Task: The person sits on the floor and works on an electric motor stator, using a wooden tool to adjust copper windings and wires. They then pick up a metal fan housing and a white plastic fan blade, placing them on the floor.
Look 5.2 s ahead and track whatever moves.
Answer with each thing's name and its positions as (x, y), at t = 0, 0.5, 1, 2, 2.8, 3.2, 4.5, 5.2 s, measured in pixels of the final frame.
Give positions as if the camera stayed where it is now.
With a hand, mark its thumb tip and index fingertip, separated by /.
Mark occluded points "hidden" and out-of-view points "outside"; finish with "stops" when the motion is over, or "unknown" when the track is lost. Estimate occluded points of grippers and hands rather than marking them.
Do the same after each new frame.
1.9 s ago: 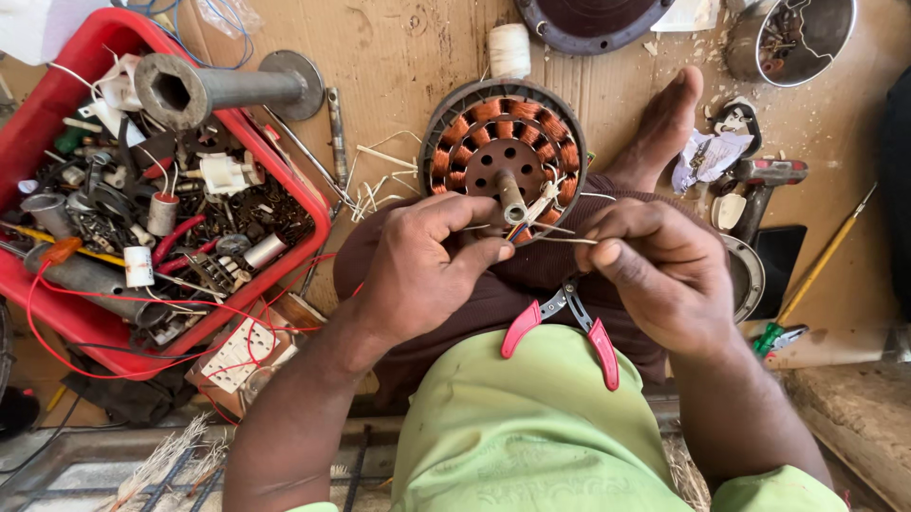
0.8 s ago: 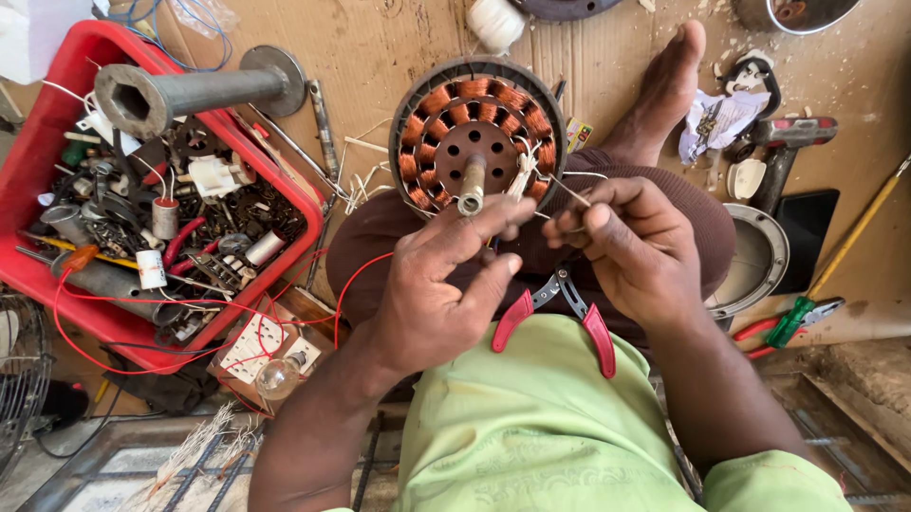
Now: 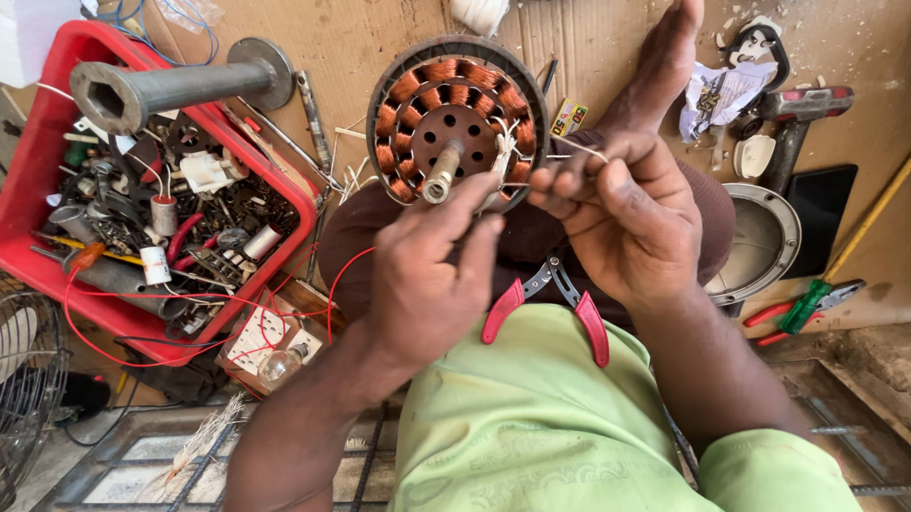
white binding string: (576, 148) (508, 185) (540, 145) (524, 180) (507, 206) (501, 201) (494, 198) (494, 203)
left hand: (492, 220)/(491, 178) (475, 191)/(473, 170) (477, 168)/(451, 148) (486, 180)/(470, 171) (476, 165)/(460, 143) (475, 168)/(457, 140) (480, 175)/(461, 147) (475, 184)/(464, 151)
right hand: (618, 176)/(604, 174) (561, 189)/(544, 191) (598, 162)/(585, 162) (573, 196)/(561, 197) (558, 259)/(556, 251) (535, 221)/(538, 212) (525, 207)/(531, 197) (527, 214)/(534, 210)

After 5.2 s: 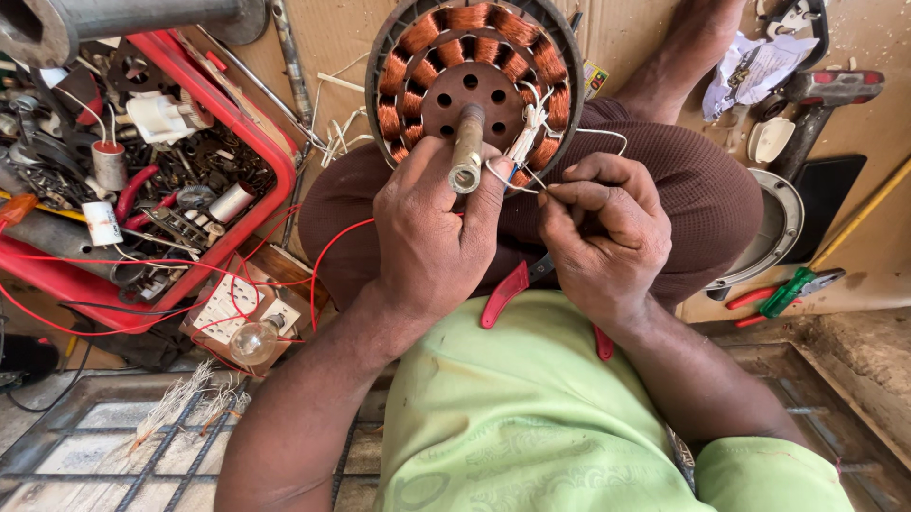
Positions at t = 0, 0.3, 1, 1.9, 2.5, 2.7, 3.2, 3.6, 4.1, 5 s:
motor stator with copper windings: (473, 94) (473, 95) (453, 93) (437, 99) (446, 96) (443, 94) (446, 91) (444, 86) (444, 92) (454, 89)
white binding string: (515, 185) (511, 188) (533, 159) (517, 182) (506, 186) (504, 186) (507, 210) (523, 179) (495, 204) (504, 179)
left hand: (499, 163)/(489, 123) (499, 167)/(488, 127) (480, 182)/(469, 171) (463, 203)/(484, 202) (487, 215)/(486, 217) (483, 216)/(486, 204) (486, 224)/(495, 201) (454, 221)/(437, 168) (499, 162)/(475, 141) (479, 158)/(479, 152)
right hand: (548, 197)/(559, 194) (541, 190)/(554, 189) (528, 187)/(541, 179) (562, 212)/(560, 201) (516, 236)/(515, 216) (515, 226)/(513, 210) (525, 221)/(526, 212) (571, 196)/(565, 191) (530, 246)/(530, 233) (539, 202)/(549, 186)

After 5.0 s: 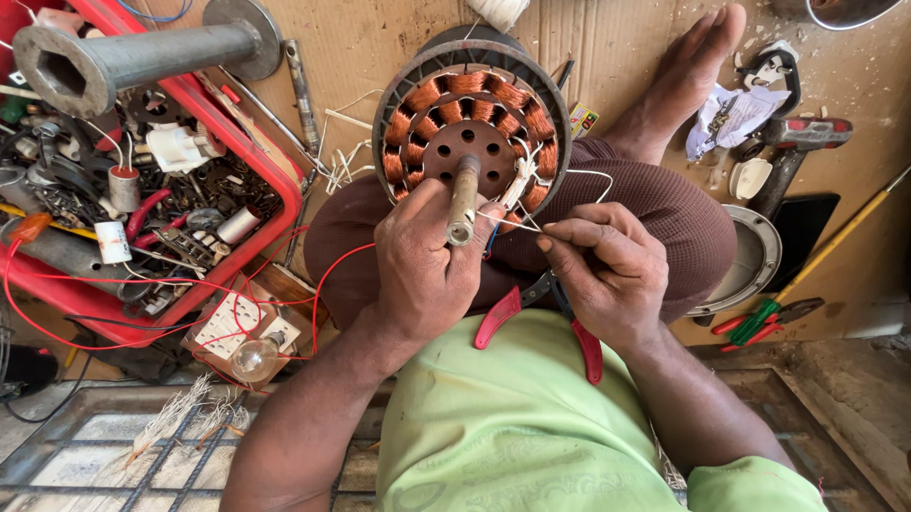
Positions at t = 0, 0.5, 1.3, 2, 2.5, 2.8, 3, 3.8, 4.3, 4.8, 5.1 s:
motor stator with copper windings: (470, 145) (470, 145) (469, 144) (472, 144) (469, 144) (468, 145) (469, 148) (460, 150) (447, 148) (465, 139) (465, 139)
white binding string: (512, 223) (528, 223) (515, 236) (512, 225) (501, 224) (496, 224) (515, 216) (543, 215) (544, 255) (573, 210) (558, 269)
left hand: (492, 207)/(491, 200) (495, 212)/(488, 207) (494, 219)/(486, 215) (491, 219)/(494, 211) (493, 218)/(489, 208) (494, 223)/(485, 177) (490, 225)/(487, 219) (486, 232)/(473, 225) (491, 253)/(488, 245) (554, 256)/(552, 244) (525, 263)/(522, 261)
right hand: (543, 242)/(553, 228) (580, 238)/(583, 227) (545, 240)/(550, 234) (541, 229)/(552, 225) (528, 224)/(540, 216) (519, 222)/(533, 212) (536, 213)/(551, 207) (589, 231)/(596, 221) (621, 294)/(630, 288) (569, 269)/(569, 253) (576, 276)/(576, 263)

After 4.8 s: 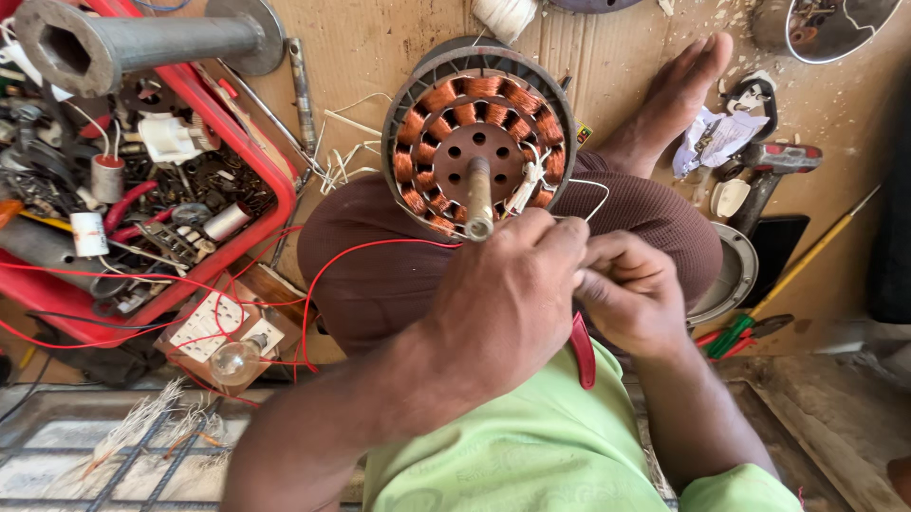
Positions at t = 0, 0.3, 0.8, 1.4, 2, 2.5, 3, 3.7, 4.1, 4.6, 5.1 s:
white binding string: (587, 220) (573, 277) (615, 222) (537, 240) (617, 199) (532, 202) (545, 201) (545, 198) (530, 200) (543, 247) (527, 218)
left hand: (573, 263)/(571, 251) (544, 268)/(541, 267) (585, 171)/(614, 165) (595, 147)/(626, 136) (594, 237)/(591, 242) (456, 193)/(472, 171) (471, 236)/(485, 220) (428, 265)/(443, 253) (333, 189)/(322, 167) (537, 234)/(525, 272) (520, 242)/(523, 242)
right hand: (578, 279)/(578, 263) (586, 286)/(587, 272) (515, 266)/(509, 241) (580, 266)/(580, 258) (611, 238)/(614, 225) (620, 223)/(622, 207) (619, 202)/(621, 192) (623, 196)/(625, 187) (620, 201)/(619, 193) (559, 254)/(564, 247) (530, 253)/(537, 236)

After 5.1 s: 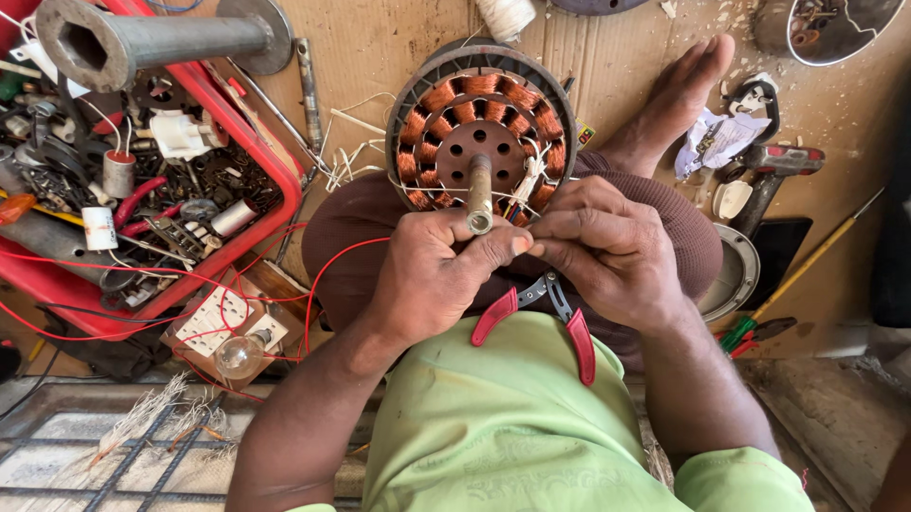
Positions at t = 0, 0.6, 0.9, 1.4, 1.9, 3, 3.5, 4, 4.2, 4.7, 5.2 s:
motor stator with copper windings: (480, 149) (480, 149) (481, 147) (490, 147) (490, 146) (490, 136) (493, 136) stops
white binding string: (527, 213) (518, 219) (533, 215) (541, 207) (555, 218) (533, 205) (533, 201) (532, 203) (530, 203) (549, 207) (536, 211)
left hand: (519, 237)/(523, 237) (491, 226)/(497, 214) (508, 228)/(512, 192) (491, 225)/(484, 210) (522, 213)/(515, 198) (512, 187)/(502, 157) (518, 188)/(514, 172) (516, 188)/(514, 174) (518, 189)/(517, 179) (519, 185)/(516, 176) (523, 188)/(518, 170)
right hand: (530, 248)/(537, 232) (543, 226)/(548, 219) (561, 217)/(562, 212) (577, 209)/(576, 202) (584, 219)/(584, 216) (558, 227)/(568, 220) (550, 224)/(561, 214) (552, 226)/(559, 218) (549, 231)/(556, 223) (625, 210)/(622, 198) (563, 229)/(565, 222)

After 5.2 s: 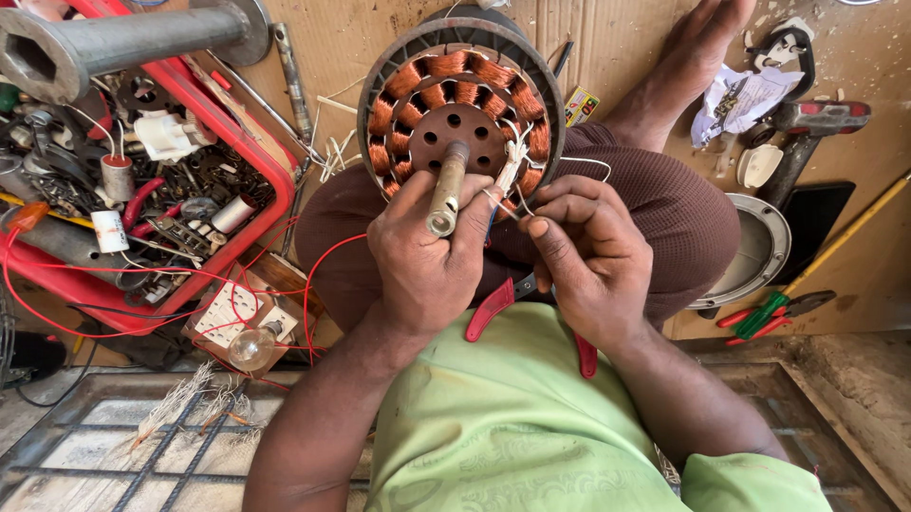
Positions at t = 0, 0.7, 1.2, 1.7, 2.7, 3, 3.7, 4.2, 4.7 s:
white binding string: (507, 208) (508, 206) (503, 205) (503, 211) (528, 216) (541, 267) (536, 240) (520, 250) (525, 207)
left hand: (488, 186)/(481, 166) (492, 193)/(487, 175) (489, 194)/(489, 178) (490, 195)/(486, 180) (499, 278)/(496, 240) (530, 259)/(499, 284) (498, 238)/(507, 228) (520, 213)/(474, 164) (491, 173)/(477, 168)
right hand: (540, 225)/(542, 217) (534, 225)/(539, 212) (526, 216)/(534, 204) (525, 218)/(532, 207) (609, 267)/(613, 258) (576, 270)/(587, 266) (571, 253)/(577, 239) (527, 337)/(536, 314) (609, 188)/(607, 175)

